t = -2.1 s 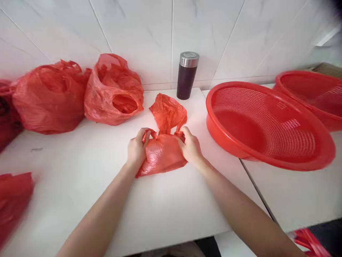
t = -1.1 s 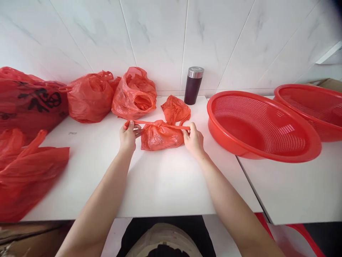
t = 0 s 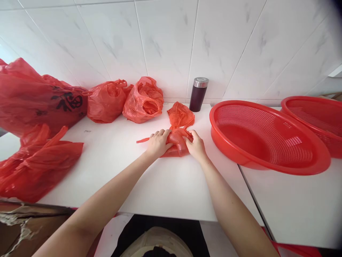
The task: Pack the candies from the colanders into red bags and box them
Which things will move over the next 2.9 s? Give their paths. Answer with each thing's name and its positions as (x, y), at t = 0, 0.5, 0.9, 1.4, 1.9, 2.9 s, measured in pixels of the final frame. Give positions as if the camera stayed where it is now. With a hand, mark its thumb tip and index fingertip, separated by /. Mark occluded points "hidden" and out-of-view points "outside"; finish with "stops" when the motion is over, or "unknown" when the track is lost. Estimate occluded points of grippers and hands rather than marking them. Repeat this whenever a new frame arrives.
small knotted red plastic bag of candies: (175, 144) (178, 143) (181, 145) (180, 144) (183, 145) (172, 152)
left hand: (171, 143)/(170, 133) (175, 145)/(172, 135) (177, 146)/(174, 137) (175, 145)/(175, 138) (178, 146)/(176, 139) (150, 145)/(148, 151)
right hand: (184, 138)/(185, 135) (191, 139)/(188, 135) (193, 140)/(190, 135) (184, 139)/(188, 135) (195, 139)/(194, 137) (189, 140)/(196, 137)

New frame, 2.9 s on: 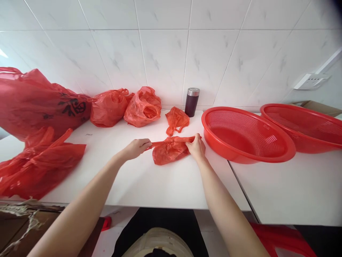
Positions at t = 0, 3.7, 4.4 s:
small knotted red plastic bag of candies: (170, 151) hidden (75, 165)
red colander with white sticker: (305, 126) (207, 137) (228, 129)
handful of red wrapped candies: hidden (207, 135) (230, 136)
left hand: (151, 143)/(149, 150) (169, 132)/(170, 128) (167, 133)/(166, 137)
right hand: (185, 140)/(191, 138) (251, 157)/(252, 155) (195, 166)/(192, 162)

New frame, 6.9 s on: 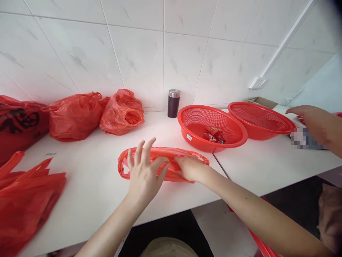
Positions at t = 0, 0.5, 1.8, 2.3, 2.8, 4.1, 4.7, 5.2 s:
small red plastic bag with loop handles: (163, 163) (161, 167) (182, 178) (171, 165) (176, 162) (167, 171) (170, 164) (169, 162)
handful of red wrapped candies: (213, 133) (213, 133) (202, 108) (177, 154) (172, 159) (172, 159) (172, 159) hidden
dark red wrapped candy: (221, 140) (221, 140) (221, 140) (221, 140) (210, 139) (178, 175) (178, 175) hidden
left hand: (162, 162)/(162, 162) (130, 168)/(144, 159) (158, 161)/(161, 152) (157, 161)/(159, 149) (156, 154)/(154, 144) (143, 157)/(145, 161) (150, 157)/(151, 154) (112, 141)/(117, 144)
right hand: (180, 172)/(178, 167) (179, 174)/(175, 158) (198, 120)/(193, 112) (192, 163)/(175, 162) (207, 142)/(205, 136) (195, 162)/(188, 152) (189, 179)/(191, 171) (231, 125)/(233, 126)

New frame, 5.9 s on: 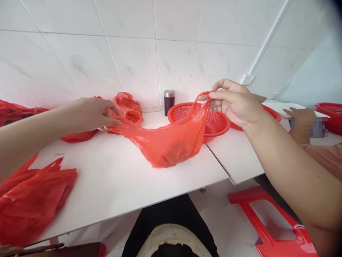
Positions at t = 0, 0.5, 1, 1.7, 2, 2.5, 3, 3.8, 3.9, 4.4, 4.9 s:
small red plastic bag with loop handles: (168, 143) (165, 148) (150, 147) (134, 167) (136, 165) (136, 165) (144, 165) (144, 168) (143, 168) (149, 164) (147, 155)
handful of red wrapped candies: hidden hidden hidden (142, 165) (148, 160) (147, 168) (150, 162) (154, 160) (155, 160) hidden hidden
left hand: (121, 121)/(116, 116) (135, 124)/(144, 114) (128, 124)/(127, 117) (114, 179)/(122, 150) (115, 177)/(121, 147) (115, 172)/(117, 144) (109, 177)/(115, 147) (97, 162)/(101, 163) unknown
right hand: (209, 95)/(214, 92) (201, 91)/(198, 84) (204, 86)/(195, 80) (149, 164)/(149, 154) (155, 150)/(154, 151) (152, 170)/(152, 166) (162, 170)/(159, 170) (188, 143)/(186, 135) (189, 141)/(188, 137) (166, 105)/(172, 96) (136, 106)/(137, 97)

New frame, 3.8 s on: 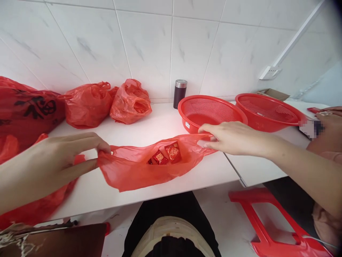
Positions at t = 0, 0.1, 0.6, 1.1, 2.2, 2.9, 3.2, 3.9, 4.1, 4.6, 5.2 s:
small red plastic bag with loop handles: (155, 163) (153, 162) (166, 162) (161, 150) (163, 153) (156, 153) (158, 152) (161, 151) (162, 150) (165, 150) (164, 154)
right hand: (203, 139)/(201, 131) (206, 137)/(203, 133) (191, 91)/(200, 80) (154, 90)/(155, 79) (168, 121)/(164, 125) (185, 146)/(189, 152) (192, 150)/(199, 157) (169, 154)/(174, 151) (176, 153)/(179, 153) (182, 154)/(183, 156) (181, 162)/(185, 168)

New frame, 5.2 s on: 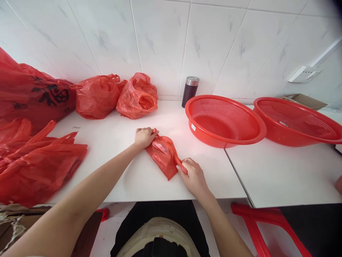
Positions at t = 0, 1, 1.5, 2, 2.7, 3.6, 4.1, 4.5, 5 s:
small knotted red plastic bag of candies: (48, 168) (48, 168) (48, 168) (48, 168) (48, 168) (16, 168) outside outside outside
small red plastic bag with loop handles: (164, 155) (162, 160) outside hidden outside outside outside stops
left hand: (158, 131)/(153, 137) (155, 146)/(157, 145) outside unknown
right hand: (180, 166)/(184, 174) (188, 168)/(194, 165) (152, 170)/(158, 168) (43, 242)/(20, 250) (83, 236)/(72, 237) (80, 237)/(59, 240) (76, 237)/(54, 243) (84, 235)/(67, 237) (80, 236)/(58, 241)

